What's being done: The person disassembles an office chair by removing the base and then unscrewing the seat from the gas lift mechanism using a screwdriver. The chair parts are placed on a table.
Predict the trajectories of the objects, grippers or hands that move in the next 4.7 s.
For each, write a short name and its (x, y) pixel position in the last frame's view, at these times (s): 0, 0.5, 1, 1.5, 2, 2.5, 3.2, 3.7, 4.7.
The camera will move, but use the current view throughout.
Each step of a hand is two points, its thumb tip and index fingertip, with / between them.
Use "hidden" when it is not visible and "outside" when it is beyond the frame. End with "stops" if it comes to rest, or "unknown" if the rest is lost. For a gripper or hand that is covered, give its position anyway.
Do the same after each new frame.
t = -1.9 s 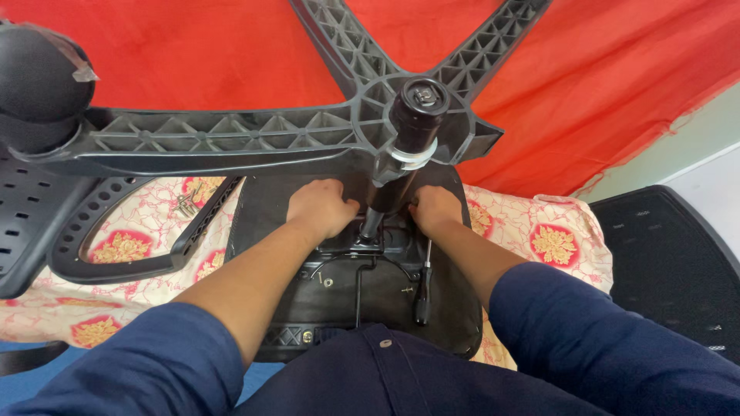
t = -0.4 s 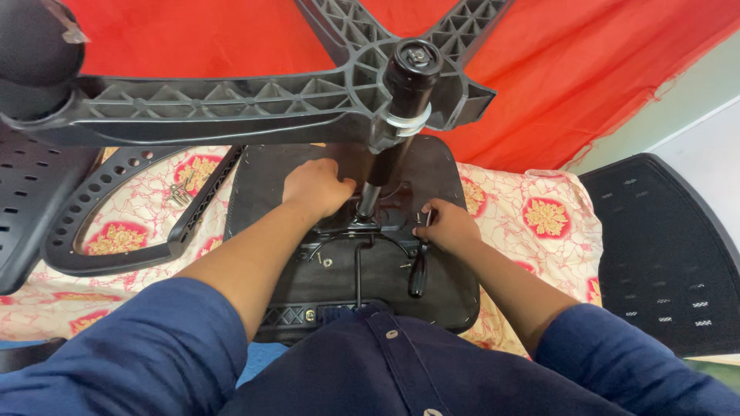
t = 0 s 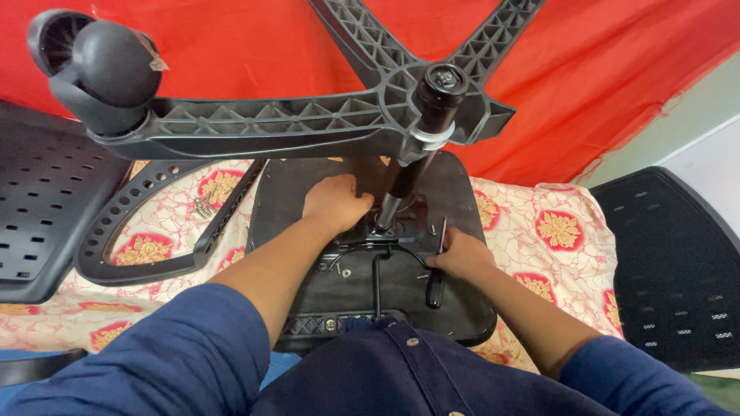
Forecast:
black-handled screwdriver: (438, 272) (434, 281) (445, 277) (430, 269) (406, 264) (377, 266) (324, 230) (266, 185) hidden
left hand: (370, 198)/(351, 199) (364, 205)/(347, 203) (354, 212)/(341, 208) (355, 222)/(341, 209) (357, 246)/(344, 206) (360, 258)/(360, 247) (331, 213)/(339, 231) (262, 147)/(266, 166) (337, 133)/(340, 137)
right hand: (428, 262)/(448, 247) (424, 278)/(441, 280) (435, 264)/(444, 278) (422, 256)/(423, 249) (400, 245)/(398, 245) (376, 239)/(374, 254) (337, 245)/(327, 238) (314, 274)/(317, 211) (314, 276)/(320, 213)

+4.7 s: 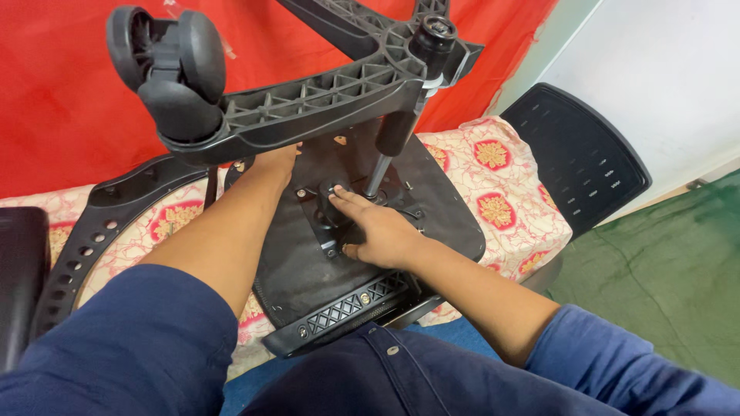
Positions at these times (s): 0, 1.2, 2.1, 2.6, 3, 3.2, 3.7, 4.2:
left hand: (295, 126)/(298, 129) (304, 127)/(314, 133) (294, 125)/(301, 133) (303, 134)/(308, 137) (310, 129)/(315, 135) (312, 131)/(317, 136) (308, 130)/(312, 137) (301, 131)/(303, 138)

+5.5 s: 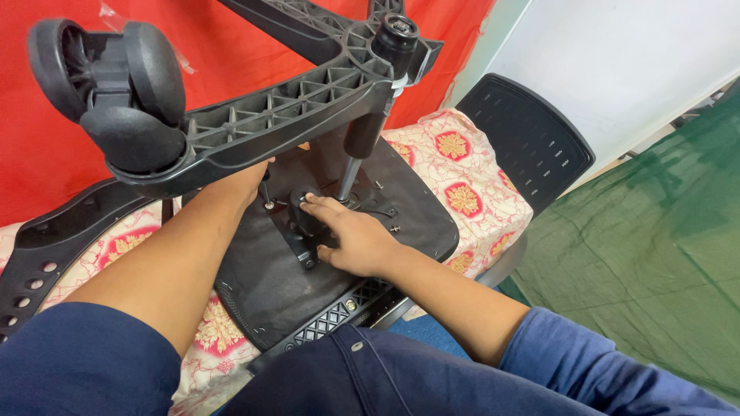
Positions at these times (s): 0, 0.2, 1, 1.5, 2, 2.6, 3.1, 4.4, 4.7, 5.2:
black-handled screwdriver: (265, 179) (267, 178) (260, 181) (277, 170) (272, 177) (263, 192) (258, 192) (259, 187) (253, 187) (252, 188)
black star-shaped chair base with casters: (370, 50) (370, 50) (370, 50) (370, 50) (370, 50) (354, 81) (359, 100) (365, 85) stops
left hand: (273, 148)/(271, 156) (273, 146)/(272, 156) (261, 148)/(270, 156) (279, 163)/(274, 153) (282, 204)/(252, 179) (228, 195)/(229, 164) (162, 187)/(198, 154) (252, 289)/(243, 251) (254, 285)/(246, 250) (255, 282)/(244, 255)
right hand: (324, 256)/(304, 205) (324, 256)/(306, 206) (306, 227)/(294, 198) (260, 162)/(259, 149) (260, 146)/(260, 144) (260, 157)/(248, 161) (267, 159)/(249, 163) (248, 148)/(248, 172) (235, 152)/(246, 161) (243, 155)/(239, 164)

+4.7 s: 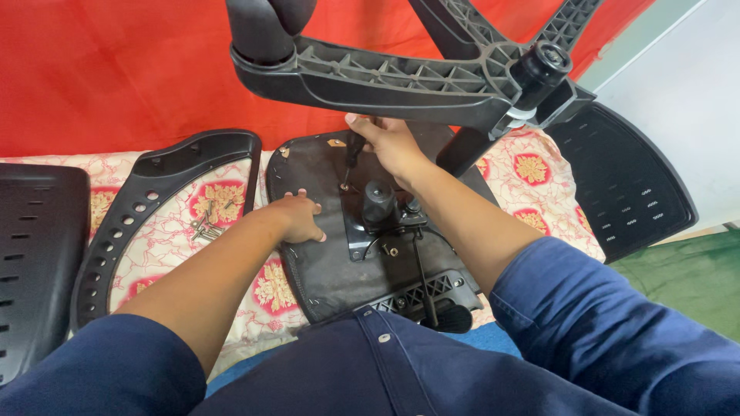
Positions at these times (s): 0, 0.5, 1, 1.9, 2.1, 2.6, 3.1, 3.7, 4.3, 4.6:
left hand: (321, 241)/(320, 208) (322, 238)/(316, 213) (326, 234)/(310, 214) (328, 232)/(309, 217) (326, 233)/(306, 219) (325, 234)/(306, 221) (325, 236)/(304, 223) (320, 237)/(303, 224) (316, 234)/(310, 210) (316, 233)/(309, 210)
right hand: (350, 115)/(353, 126) (356, 119)/(348, 127) (372, 119)/(369, 117) (367, 123)/(366, 123) (357, 125)/(367, 123) (357, 114)/(367, 105) (363, 117)/(354, 127) (368, 110)/(360, 122) (364, 114)/(351, 129) (354, 116)/(347, 142)

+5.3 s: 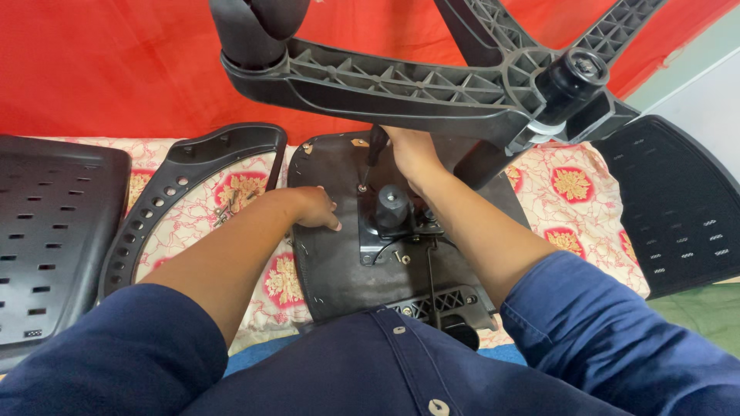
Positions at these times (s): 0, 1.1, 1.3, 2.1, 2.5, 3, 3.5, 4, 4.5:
black-handled screwdriver: (375, 149) (388, 150) (393, 150) (390, 149) (381, 151) (380, 154) (370, 153) (380, 152) (387, 146)
left hand: (337, 229)/(334, 206) (349, 236)/(343, 202) (355, 240)/(345, 200) (351, 251)/(343, 203) (342, 256)/(342, 209) (340, 257)/(340, 213) (340, 257)/(336, 216) (344, 249)/(331, 223) (345, 250)/(328, 223)
right hand: (382, 115)/(380, 127) (395, 123)/(384, 133) (396, 121)/(387, 140) (393, 115)/(384, 134) (390, 115)/(376, 128) (383, 120)/(374, 129) (362, 113)/(357, 119) (379, 118)/(376, 141) (391, 119)/(382, 133)

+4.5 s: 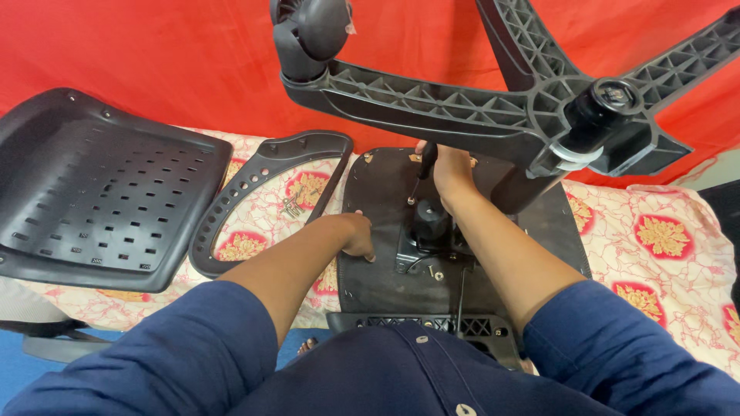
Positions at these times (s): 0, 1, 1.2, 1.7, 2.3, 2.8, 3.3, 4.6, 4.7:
black-handled screwdriver: (425, 164) (419, 165) (421, 162) (413, 165) (420, 174) (410, 169) (415, 168) (430, 172) (429, 174)
left hand: (372, 260)/(363, 232) (371, 263)/(368, 223) (372, 263)/(370, 222) (367, 261)/(369, 228) (361, 264)/(362, 238) (356, 264)/(359, 239) (357, 264)/(361, 238) stops
right hand: (433, 138)/(422, 150) (425, 127)/(420, 142) (426, 129)/(416, 140) (413, 129)/(414, 149) (425, 138)/(419, 153) (410, 139)/(408, 148) (417, 136)/(413, 157) (447, 141)/(437, 146) (448, 144)/(438, 147)

